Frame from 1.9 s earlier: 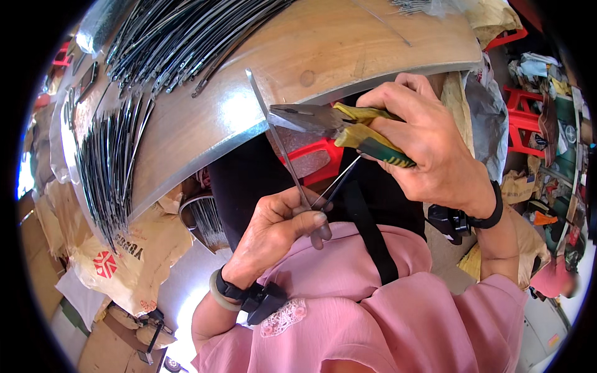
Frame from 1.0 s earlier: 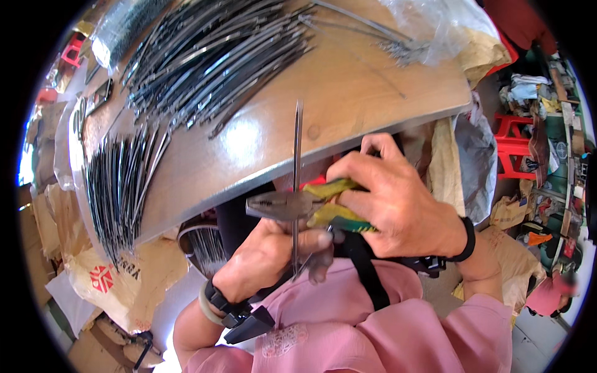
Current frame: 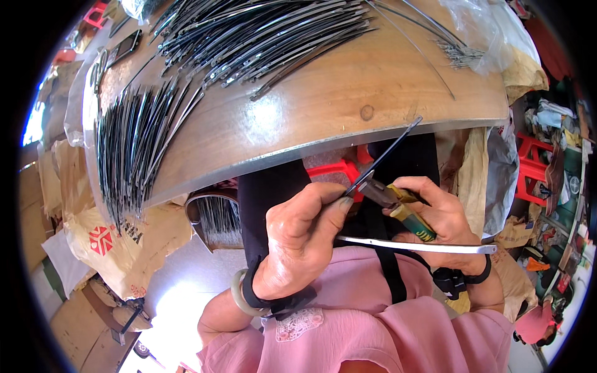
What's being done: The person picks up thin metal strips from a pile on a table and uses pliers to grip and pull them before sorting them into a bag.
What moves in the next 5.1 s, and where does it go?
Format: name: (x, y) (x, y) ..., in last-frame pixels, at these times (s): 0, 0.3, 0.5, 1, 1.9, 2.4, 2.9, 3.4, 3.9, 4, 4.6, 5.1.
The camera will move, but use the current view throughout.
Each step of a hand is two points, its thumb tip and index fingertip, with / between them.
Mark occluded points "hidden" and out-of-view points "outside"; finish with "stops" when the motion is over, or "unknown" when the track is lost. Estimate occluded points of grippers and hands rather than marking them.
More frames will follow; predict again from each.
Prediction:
yellow and green pliers: (396, 204) (370, 205) (352, 186) (424, 11) hidden (498, 64) (510, 142) (434, 50) (412, 77) (400, 85) (399, 94) (425, 66)
hinged metal strip: (392, 245) (374, 231) (337, 207) (190, 118) (191, 128) (191, 128) (191, 128) hidden hidden hidden hidden hidden
folding silver umbrella rib: (431, 21) (431, 21) (431, 21) (431, 21) (431, 21) (415, 37) (259, 48) (158, 10) outside outside outside (353, 24)
thin black rib with wire links: (410, 21) (410, 21) (410, 21) (410, 21) hidden (502, 75) (387, 133) (382, 104) (345, 130) (338, 132) (352, 144) (359, 125)
left hand: (343, 205)/(345, 197) (330, 196)/(337, 194) (307, 185)/(311, 186) (152, 151)/(140, 133) (341, 150)/(333, 112) (450, 89)/(449, 95) (321, 119)/(318, 119) (274, 68)/(273, 63) (283, 70)/(287, 55) (282, 71)/(289, 57) (328, 74)/(321, 63) (285, 97)/(327, 59)
right hand: (398, 240)/(395, 211) (390, 231)/(388, 208) (371, 219)/(375, 194) (439, 37)/(440, 28) outside (488, 88)/(473, 77) (486, 157)/(483, 151) (445, 107)/(448, 83) (385, 131)/(379, 120) (377, 136)/(372, 127) (383, 149)/(377, 139) (405, 117)/(397, 111)

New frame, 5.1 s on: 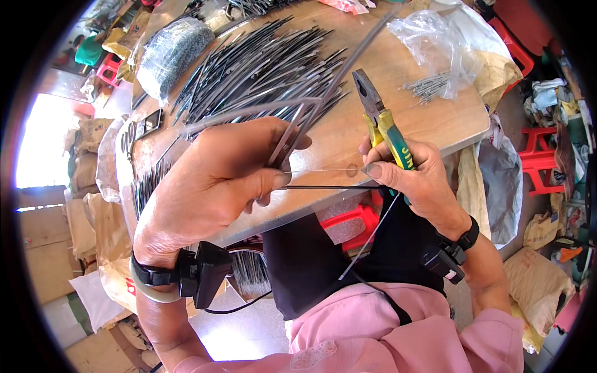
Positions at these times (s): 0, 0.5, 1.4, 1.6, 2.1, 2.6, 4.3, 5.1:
yellow and green pliers: (382, 121) (356, 154) (321, 219) (316, 231) (306, 222) (395, 115) (305, 223) (429, 191)
folding silver umbrella rib: (322, 103) (323, 181) (301, 247) (298, 248) (286, 245) (269, 238) (264, 249) (323, 270)
thin black rib with wire links: (331, 187) (329, 216) (326, 264) (327, 260) (323, 256) (322, 231) (305, 264) (354, 205)
left hand: (276, 181)/(300, 146) (294, 250)/(308, 200) (305, 289)/(310, 263) (305, 279)/(312, 265) (302, 276)/(305, 266) (291, 268)/(295, 260) (286, 283)/(297, 258) (329, 249)/(324, 241)
right hand: (372, 169)/(368, 165) (371, 194)/(366, 179) (352, 239)/(349, 228) (352, 235)/(353, 229) (345, 229)/(341, 218) (377, 159)/(375, 149) (343, 237)/(329, 224) (396, 235)/(402, 223)

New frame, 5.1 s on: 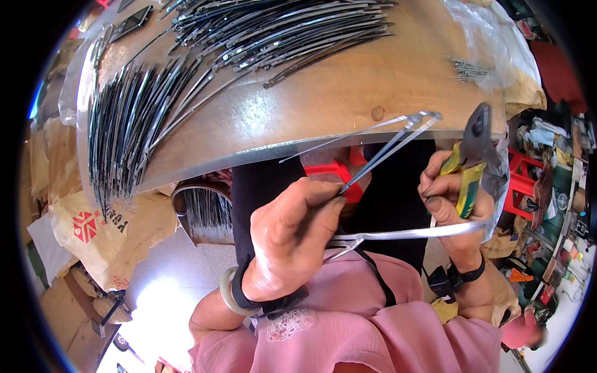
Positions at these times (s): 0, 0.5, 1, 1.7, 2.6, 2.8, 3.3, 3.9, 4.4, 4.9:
yellow and green pliers: (469, 166) (406, 209) (416, 202) (426, 132) (429, 134) (426, 131) (423, 132) (398, 146) (398, 146) (423, 158)
folding silver umbrella rib: (366, 237) (375, 247) (342, 197) (358, 213) (366, 206) (363, 205) (359, 207) (360, 202) (367, 208) (375, 214)
thin black rib with wire links: (384, 154) (392, 172) (387, 146) (403, 163) (393, 172) (391, 171) (387, 172) (385, 168) (390, 164) (389, 165)
left hand: (338, 203)/(335, 191) (340, 211)/(341, 201) (357, 197)/(357, 197) (376, 209)/(383, 207) (360, 196)/(369, 204) (359, 196)/(368, 204) (357, 200)/(361, 204) (352, 199)/(361, 203) (359, 205)/(365, 207) (355, 206)/(355, 199)
right hand: (422, 204)/(426, 192) (400, 242)/(396, 218) (403, 231)/(405, 209) (407, 171)/(397, 164) (404, 169)/(398, 164) (399, 167)/(394, 165) (395, 169)/(390, 165) (385, 190)/(374, 182) (386, 193)/(377, 184) (397, 203)/(394, 196)

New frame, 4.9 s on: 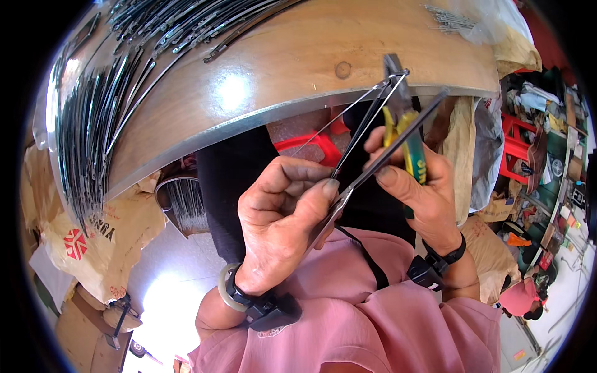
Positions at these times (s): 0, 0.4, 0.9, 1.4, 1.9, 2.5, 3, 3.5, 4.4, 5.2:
yellow and green pliers: (404, 119) (421, 191) (387, 197) (376, 176) (391, 169) (419, 63) (420, 67) (460, 105) (492, 105) (416, 23)
folding silver umbrella rib: (350, 191) (365, 197) (367, 205) (346, 154) (299, 140) (342, 157) (343, 139) (399, 79) outside outside
thin black rib with wire links: (362, 131) (382, 142) (392, 151) (370, 104) (329, 99) (383, 128) (381, 123) (450, 52) outside outside
left hand: (325, 183)/(324, 176) (324, 192)/(322, 178) (331, 195)/(331, 183) (329, 178)/(320, 143) (315, 175)/(329, 146) (348, 185)/(364, 168) (363, 172)/(362, 141) (416, 99)/(409, 75) (296, 132)/(302, 110) (216, 66)/(218, 46)
right hand: (376, 176)/(372, 168) (396, 223)/(399, 204) (387, 228)/(384, 197) (379, 211)/(379, 181) (385, 223)/(383, 185) (412, 100)/(385, 96) (412, 92)/(389, 93) (444, 125)/(435, 123) (476, 126)/(474, 120) (440, 44)/(441, 36)

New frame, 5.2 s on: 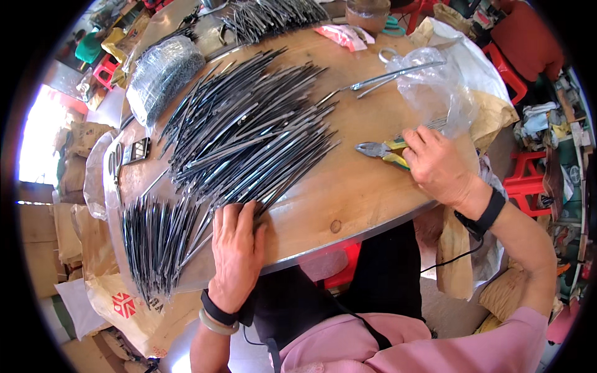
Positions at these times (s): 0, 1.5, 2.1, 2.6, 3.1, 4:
yellow and green pliers: (392, 152) (470, 200) (468, 219) (390, 254) (381, 259) (367, 263)
hinged metal strip: hidden (283, 238) (284, 251) (322, 255) (332, 262) (333, 260)
thin metal wire: hidden (418, 241) (392, 262) (365, 284) (364, 287) (355, 291)
left hand: (256, 225)/(254, 211) (277, 297)/(278, 284) (328, 291)/(327, 284) (348, 298)/(349, 293) (347, 307)/(349, 303) (335, 311)/(346, 296)
right hand: (413, 164)/(413, 156) (467, 222)/(463, 211) (451, 239)/(447, 227) (381, 277)/(382, 270) (388, 276)/(389, 260) (387, 276)/(385, 266)

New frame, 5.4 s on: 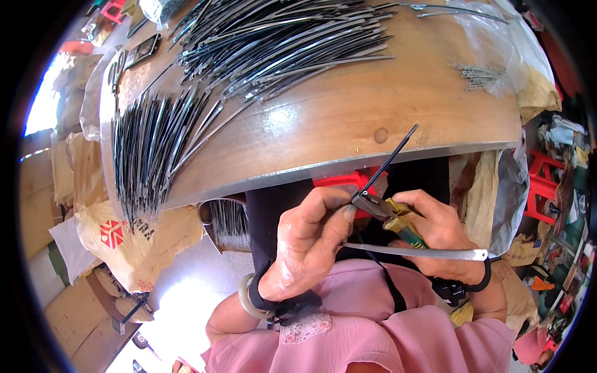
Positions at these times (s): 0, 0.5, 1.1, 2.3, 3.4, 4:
yellow and green pliers: (392, 217) (401, 172) (449, 79) (512, 145) (408, 174) (389, 203)
hinged metal strip: (401, 252) (255, 218) (220, 170) stops
hinged metal strip: hidden hidden hidden (305, 65) (354, 173) (373, 185)
thin metal wire: hidden hidden hidden (430, 198) (391, 213) (377, 241)
left hand: (348, 206)/(355, 203) (247, 196)/(250, 197) (309, 174)/(307, 139) (265, 135)/(273, 132) (365, 239)/(361, 242) (373, 227)/(385, 217)
right hand: (396, 249)/(394, 221) (412, 198)/(413, 164) (472, 102)/(475, 88) (502, 179)/(491, 165) (428, 203)/(430, 184) (424, 222)/(418, 207)

